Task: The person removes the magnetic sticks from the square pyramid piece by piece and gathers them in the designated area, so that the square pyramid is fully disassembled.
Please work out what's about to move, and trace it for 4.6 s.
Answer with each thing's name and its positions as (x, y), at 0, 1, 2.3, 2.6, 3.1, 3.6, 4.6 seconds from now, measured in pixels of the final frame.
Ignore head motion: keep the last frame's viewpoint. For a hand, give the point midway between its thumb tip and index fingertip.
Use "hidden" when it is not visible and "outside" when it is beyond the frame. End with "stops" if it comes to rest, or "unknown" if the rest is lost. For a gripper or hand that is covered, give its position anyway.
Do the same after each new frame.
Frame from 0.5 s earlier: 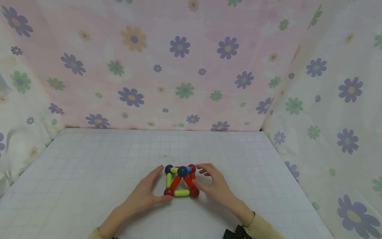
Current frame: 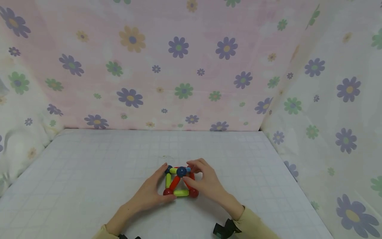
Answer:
dark blue magnetic ball: (181, 172) (181, 171) (181, 171) (182, 172) (185, 172) (194, 171) (204, 169)
red magnetic stick: (189, 185) hidden hidden hidden (191, 180) (194, 183) (198, 182)
right hand: (187, 172) (181, 175) (179, 174) (180, 175) (183, 174) (193, 173) (204, 171)

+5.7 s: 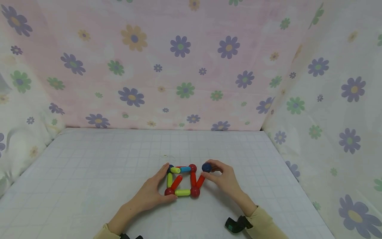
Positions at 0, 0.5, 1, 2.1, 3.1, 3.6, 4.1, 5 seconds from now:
dark blue magnetic ball: (207, 167) (210, 162) (206, 155) (201, 144) stops
right hand: (208, 169) (211, 164) (207, 156) (203, 144) (203, 144) (203, 144) (203, 144) (207, 159)

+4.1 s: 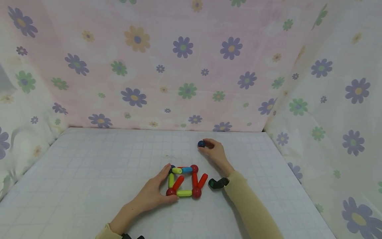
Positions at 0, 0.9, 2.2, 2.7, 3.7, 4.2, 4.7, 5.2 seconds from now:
red magnetic stick: (202, 181) (202, 181) (203, 181) (205, 183) (207, 186) (208, 186) (209, 184) (213, 160)
right hand: (205, 145) (208, 160) (204, 182) (206, 186) (206, 189) (206, 190) (206, 186) (211, 160)

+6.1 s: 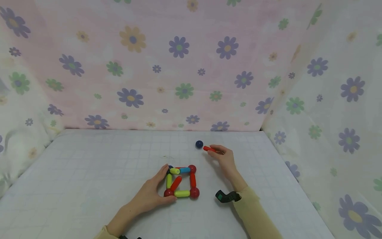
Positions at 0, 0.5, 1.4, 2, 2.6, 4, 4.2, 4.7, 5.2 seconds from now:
right hand: (213, 149) (213, 152) (214, 153) (214, 153) (214, 153) (199, 160) (194, 165) (190, 170) (190, 171)

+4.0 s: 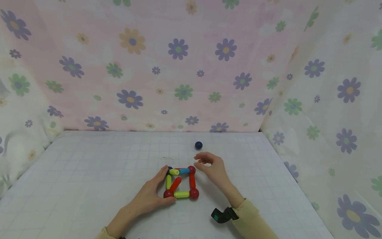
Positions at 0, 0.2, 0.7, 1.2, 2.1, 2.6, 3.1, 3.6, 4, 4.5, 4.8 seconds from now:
light blue magnetic stick: (184, 171) (184, 171) (184, 171) (185, 171) (190, 169) (200, 169) (202, 170) (203, 170) (203, 170) (210, 155) (210, 156)
right hand: (198, 161) (194, 166) (189, 171) (189, 172) (190, 172) (198, 171) (199, 170) (199, 171) (199, 171) (206, 155) (207, 155)

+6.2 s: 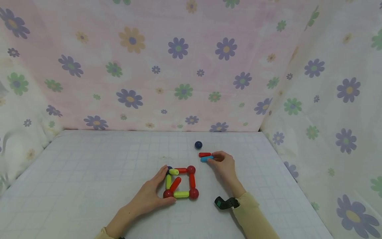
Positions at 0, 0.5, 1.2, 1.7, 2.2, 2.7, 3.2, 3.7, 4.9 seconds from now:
right hand: (213, 157) (213, 159) (215, 158) (217, 153) (198, 157) (182, 169) (181, 170) (182, 170) (184, 170)

